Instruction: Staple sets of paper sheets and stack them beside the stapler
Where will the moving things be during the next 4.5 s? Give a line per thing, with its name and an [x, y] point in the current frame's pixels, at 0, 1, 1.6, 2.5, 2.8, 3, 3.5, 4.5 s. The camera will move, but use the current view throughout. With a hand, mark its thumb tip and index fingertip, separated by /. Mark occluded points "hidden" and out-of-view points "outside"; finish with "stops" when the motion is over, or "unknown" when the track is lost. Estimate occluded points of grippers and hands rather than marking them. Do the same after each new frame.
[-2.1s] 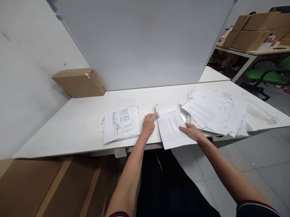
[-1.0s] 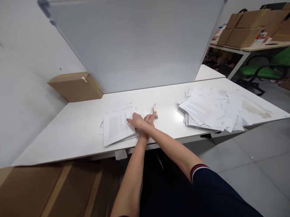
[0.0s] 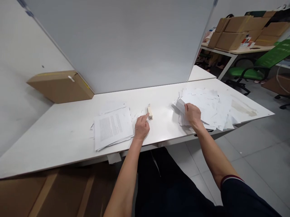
set of text-printed paper sheets: [184, 108] [157, 125] [157, 127] [158, 127] [158, 111] [154, 119] [161, 118] [162, 123]
left hand: [145, 122]/[149, 113] [149, 120]/[149, 118] [149, 121]/[149, 119] [146, 120]/[149, 120] [142, 118]/[144, 114] [143, 120]/[145, 121] [144, 124]/[135, 115] [145, 125]/[143, 119]
right hand: [186, 105]/[185, 107] [185, 108]/[187, 106] [204, 101]/[198, 103] [165, 123]/[165, 122] [167, 113]/[165, 110] [163, 117]/[161, 113] [173, 113]/[171, 117] [168, 119]/[171, 121]

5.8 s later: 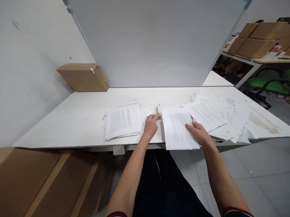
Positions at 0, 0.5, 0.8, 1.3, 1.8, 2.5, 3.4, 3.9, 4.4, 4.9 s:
set of text-printed paper sheets: [179, 128] [126, 121] stops
set of mostly blank paper sheets: hidden hidden [205, 114] [203, 112] [199, 111] [170, 120] [167, 122] [165, 122] [165, 112] [171, 115]
left hand: [153, 122]/[159, 113] [158, 122]/[158, 114] [156, 122]/[158, 112] [153, 122]/[158, 112] [153, 122]/[157, 112] [154, 117]/[160, 118] [155, 117]/[157, 118] [155, 117]/[158, 116] [154, 116]/[155, 116] [154, 118]/[148, 111]
right hand: [184, 124]/[182, 123] [136, 114]/[137, 116] [137, 117]/[137, 116] [194, 118]/[199, 113] [202, 117]/[201, 119] [184, 123]/[187, 127] [179, 120]/[180, 124] [174, 121]/[175, 119] [175, 118]/[174, 116] [184, 113]/[181, 115]

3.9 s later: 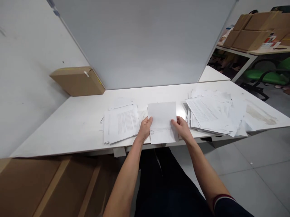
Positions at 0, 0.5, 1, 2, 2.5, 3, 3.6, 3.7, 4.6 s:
set of mostly blank paper sheets: [163, 122] [161, 112] [167, 115] [164, 120] [174, 134] [175, 132] [175, 130] [177, 130] [122, 123]
left hand: [152, 118]/[156, 117] [151, 117]/[152, 117] [151, 119]/[145, 112] [155, 122]/[156, 121] [149, 119]/[150, 114] [151, 120]/[157, 112] [151, 122]/[158, 114] [151, 122]/[158, 113] [152, 120]/[155, 114]
right hand: [172, 120]/[173, 118] [172, 118]/[171, 115] [180, 112]/[178, 114] [175, 117]/[177, 120] [178, 129]/[177, 131] [180, 128]/[178, 129] [180, 127]/[178, 128] [183, 126]/[181, 126] [153, 113]/[153, 112]

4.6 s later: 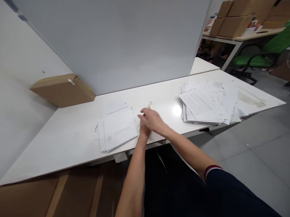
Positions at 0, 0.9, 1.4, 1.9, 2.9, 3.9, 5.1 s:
set of paper sheets with handwriting: [202, 105] [194, 100] [179, 108] [161, 123] [166, 115] [153, 111] [156, 119]
left hand: [148, 119]/[150, 113] [147, 119]/[150, 111] [155, 121]/[153, 113] [153, 124]/[152, 121] [147, 122]/[151, 124] [141, 120]/[141, 118] [143, 122]/[143, 121]
right hand: [147, 113]/[148, 111] [194, 105]/[192, 107] [193, 113]/[189, 116] [186, 108]/[186, 105] [179, 102]/[178, 108] [162, 111]/[160, 111] [171, 117]/[172, 120]

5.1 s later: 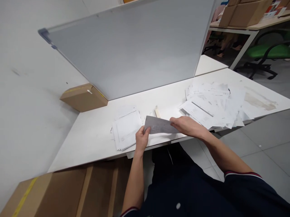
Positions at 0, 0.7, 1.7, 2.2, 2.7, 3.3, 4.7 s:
set of paper sheets with handwriting: [160, 125] [175, 134] [173, 130] [136, 127] [129, 128] stops
set of printed forms with dark bars: [198, 113] [198, 113] [198, 113] [198, 113] [198, 113] [198, 107] [165, 126]
left hand: [150, 127]/[150, 126] [155, 124]/[153, 119] [154, 124]/[157, 117] unknown
right hand: [173, 124]/[174, 126] [181, 132]/[180, 133] [179, 129]/[178, 130] [148, 123]/[147, 125] [153, 119]/[154, 120] [195, 110]/[192, 112] [204, 109]/[201, 109]

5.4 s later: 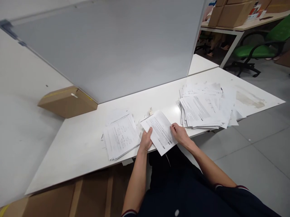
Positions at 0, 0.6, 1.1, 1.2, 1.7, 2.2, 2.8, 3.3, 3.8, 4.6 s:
set of printed forms with dark bars: [160, 132] [157, 125] [159, 123] [157, 126] [161, 130] [170, 136] [170, 135] [143, 132] [121, 137] [118, 133]
left hand: [152, 127]/[154, 125] [146, 128]/[147, 125] [146, 129]/[138, 122] [150, 132]/[142, 123] [149, 131]/[149, 131] [148, 128]/[148, 121] [148, 129]/[153, 120] unknown
right hand: [171, 126]/[171, 127] [167, 123]/[165, 120] [171, 118]/[168, 121] [173, 121]/[168, 124] [171, 125]/[173, 128] [176, 131]/[176, 133] [175, 130]/[176, 132] [153, 123]/[152, 125] [130, 128]/[134, 126] [186, 114]/[190, 113]

